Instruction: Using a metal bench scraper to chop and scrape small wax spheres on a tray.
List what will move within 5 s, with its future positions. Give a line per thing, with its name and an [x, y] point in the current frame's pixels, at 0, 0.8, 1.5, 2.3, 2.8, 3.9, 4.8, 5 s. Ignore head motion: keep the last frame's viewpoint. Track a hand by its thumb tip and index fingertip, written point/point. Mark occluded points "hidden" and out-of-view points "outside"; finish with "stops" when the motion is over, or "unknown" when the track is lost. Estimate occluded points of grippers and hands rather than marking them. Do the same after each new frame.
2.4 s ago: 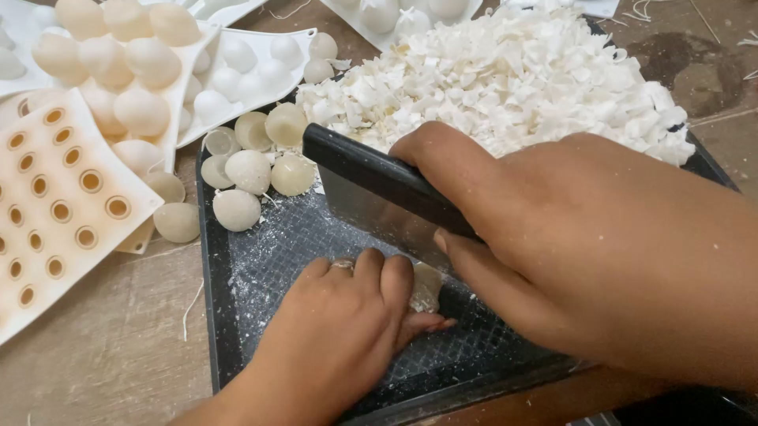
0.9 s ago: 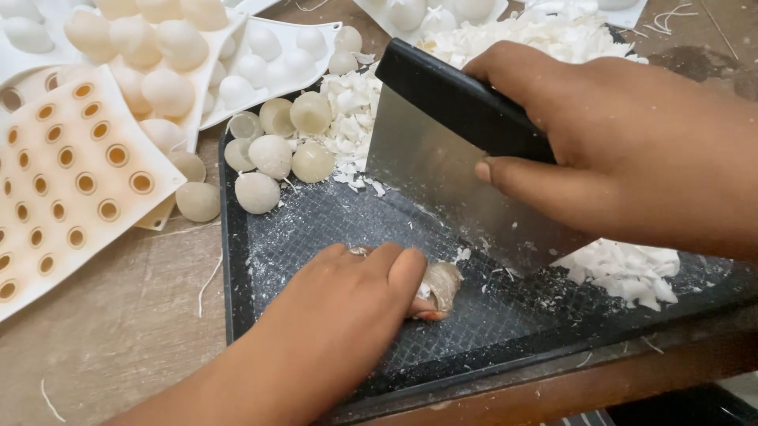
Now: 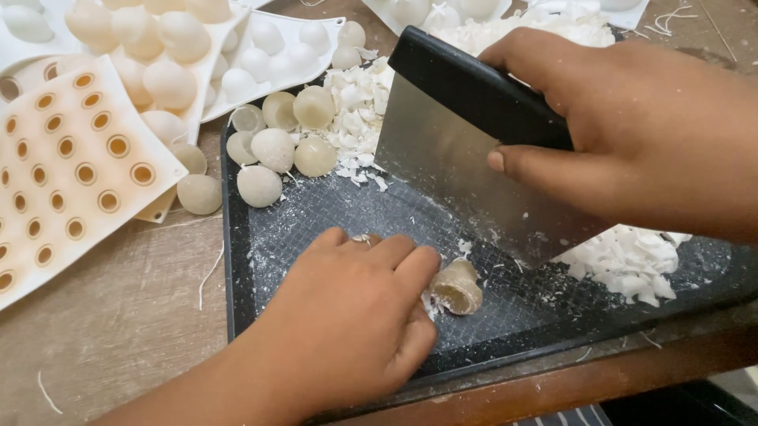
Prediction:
metal bench scraper with black handle: [486, 154] [488, 143] [384, 282] [493, 144] [530, 166] [490, 193] [526, 128] [524, 78]
translucent beige wax sphere piece: [456, 288] [449, 247] [239, 64] [291, 104] [278, 108] [282, 106] [290, 115] [342, 200]
left hand: [419, 318]/[410, 291] [435, 280]/[436, 249] [243, 85]/[202, 64] [294, 128]/[290, 68] [281, 132]/[274, 68] [278, 127]/[274, 70] [276, 136]/[282, 77] [342, 174]/[352, 171]
right hand: [497, 163]/[492, 81] [514, 151]/[504, 70] [447, 320]/[385, 250] [504, 131]/[493, 58] [520, 174]/[483, 7] [506, 172]/[449, 92] [536, 124]/[533, 43] [536, 86]/[534, 19]

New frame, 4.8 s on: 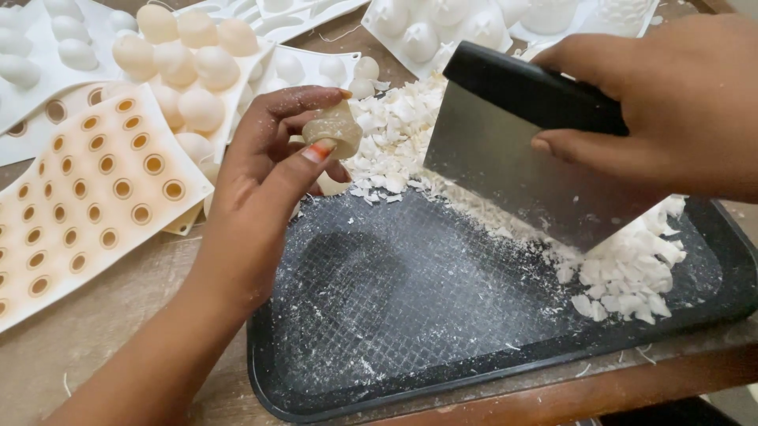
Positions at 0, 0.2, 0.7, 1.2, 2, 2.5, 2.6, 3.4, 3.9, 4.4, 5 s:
metal bench scraper with black handle: [542, 148] [542, 104] [478, 190] [465, 206] [400, 198] [447, 201] [439, 199] [391, 186] [442, 216] [413, 201] [371, 199]
translucent beige wax sphere piece: [333, 131] [373, 208] [411, 268] [440, 282] [454, 293] [453, 290] [455, 291] [457, 290] [443, 295] [438, 292] [447, 302]
left hand: [322, 150]/[327, 98] [376, 184]/[382, 183] [437, 305]/[395, 246] [439, 299]/[405, 285] [455, 298]/[425, 287] [458, 310]/[421, 289] [456, 308]/[422, 288] [463, 308]/[433, 285] [446, 321]/[400, 305] [442, 315]/[407, 297] [435, 308]/[409, 299]
right hand: [552, 145]/[550, 73] [553, 111]/[551, 52] [493, 199]/[497, 125] [475, 220]/[484, 137] [411, 226]/[426, 181] [469, 225]/[470, 141] [462, 233]/[464, 155] [406, 210]/[417, 158] [481, 246]/[472, 168] [435, 233]/[432, 158] [395, 227]/[406, 190]

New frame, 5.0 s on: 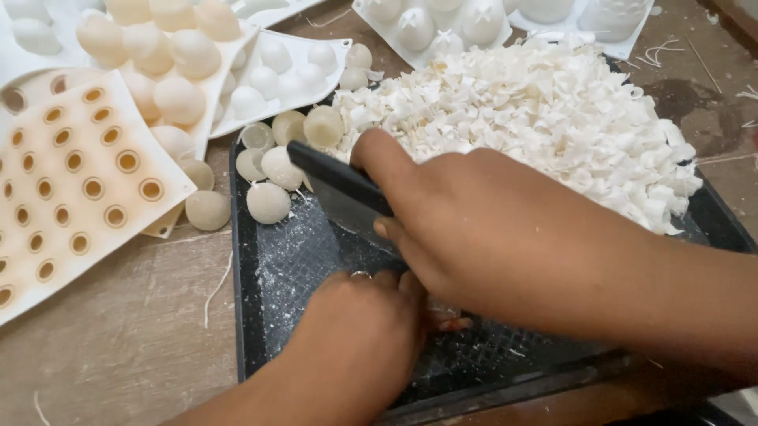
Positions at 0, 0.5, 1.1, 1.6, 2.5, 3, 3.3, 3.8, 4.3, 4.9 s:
metal bench scraper with black handle: [361, 204] [545, 134] [501, 131] [507, 143] [425, 241] [481, 209] [469, 229] [474, 228] [408, 225] [359, 257]
left hand: [429, 316]/[401, 307] [444, 347]/[399, 313] [450, 337]/[393, 306] [437, 351]/[389, 335] [411, 344]/[402, 335] [452, 347]/[401, 340] [458, 344]/[402, 338] [459, 346]/[402, 343] [430, 338]/[406, 335] [437, 348]/[445, 315]
right hand: [388, 234]/[399, 193] [558, 136]/[576, 55] [530, 149]/[539, 64] [510, 149]/[528, 64] [477, 296]/[428, 192] [509, 228]/[490, 128] [502, 250]/[470, 135] [501, 250]/[480, 135] [461, 278]/[429, 176] [434, 373]/[355, 241]

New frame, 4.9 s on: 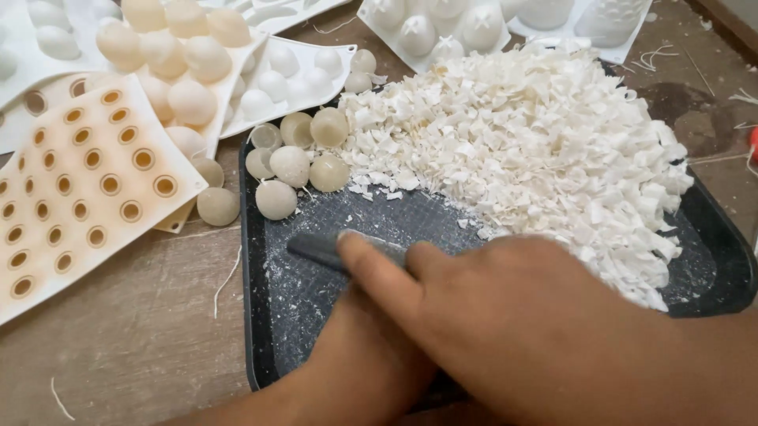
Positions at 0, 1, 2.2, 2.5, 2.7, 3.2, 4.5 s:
metal bench scraper with black handle: [373, 251] [529, 231] [415, 271] [489, 187] [548, 193] [538, 173] [569, 237]
translucent beige wax sphere piece: hidden [466, 313] [473, 307] [475, 306] [471, 310] [482, 310] [472, 304]
left hand: [448, 344]/[456, 311] [472, 351]/[419, 336] [443, 332]/[436, 319] [470, 340]/[428, 330] [472, 349]/[421, 332] [480, 342]/[451, 313] [471, 339]/[430, 318]
right hand: [447, 367]/[369, 236] [566, 244]/[521, 113] [406, 407]/[350, 278] [521, 239]/[475, 127] [597, 198]/[515, 82] [562, 178]/[522, 117] [503, 197]/[468, 66]

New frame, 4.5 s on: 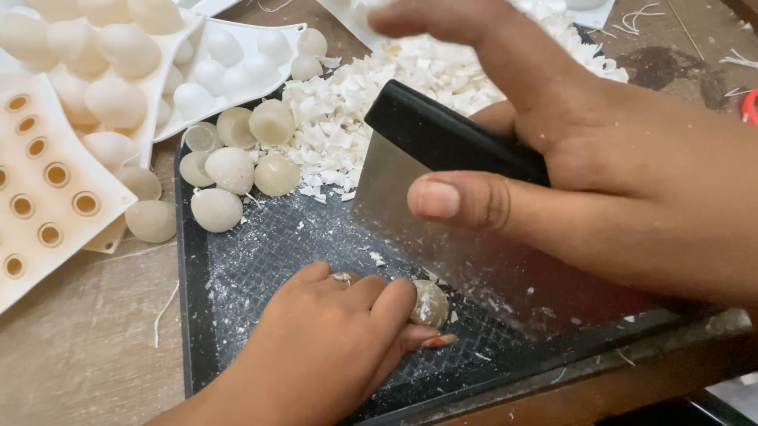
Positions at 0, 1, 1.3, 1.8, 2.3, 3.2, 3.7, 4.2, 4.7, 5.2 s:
metal bench scraper with black handle: [503, 231] [516, 227] [492, 232] [482, 238] [415, 230] [459, 242] [465, 241] [444, 237] [313, 225] [489, 194]
left hand: [428, 341]/[385, 322] [434, 337]/[386, 321] [432, 336]/[385, 320] [436, 338]/[387, 319] [428, 333]/[389, 315] [436, 333]/[403, 321] [444, 329]/[403, 325] [443, 331]/[404, 321] [404, 338]/[393, 342] [444, 343]/[398, 320]
right hand: [431, 192]/[385, 53] [464, 182]/[472, 107] [443, 190]/[415, 112] [466, 191]/[412, 126] [443, 249]/[386, 165] [429, 211]/[408, 154] [462, 200]/[418, 138] [385, 202]/[369, 141] [412, 314]/[347, 202] [437, 154]/[427, 79]

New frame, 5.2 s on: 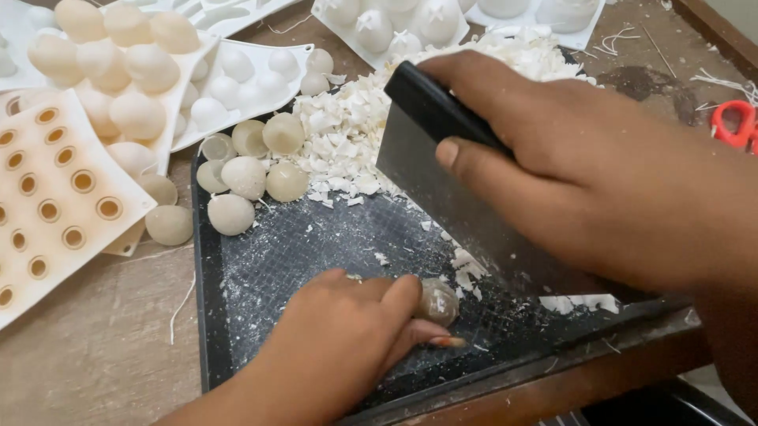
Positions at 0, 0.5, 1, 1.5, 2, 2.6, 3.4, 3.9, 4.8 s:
metal bench scraper with black handle: [480, 195] [453, 196] [432, 222] [383, 204] [486, 167] [439, 199] [390, 187] [465, 201] [427, 204]
translucent beige wax sphere piece: [436, 303] [437, 305] [440, 307] [444, 309] [457, 285] [434, 283] [440, 283] [433, 283] [438, 296]
left hand: [440, 336]/[396, 316] [426, 326]/[410, 305] [438, 327]/[409, 317] [435, 318]/[407, 302] [424, 315]/[439, 262] [423, 304]/[400, 282] [421, 301]/[413, 280] [435, 306]/[401, 284] [427, 311]/[412, 293]
right hand: [431, 158]/[421, 91] [440, 165]/[407, 99] [437, 202]/[399, 135] [397, 229]/[377, 155] [469, 121]/[437, 69] [443, 173]/[413, 104] [383, 193]/[368, 116] [438, 156]/[439, 123] [436, 185]/[399, 117]

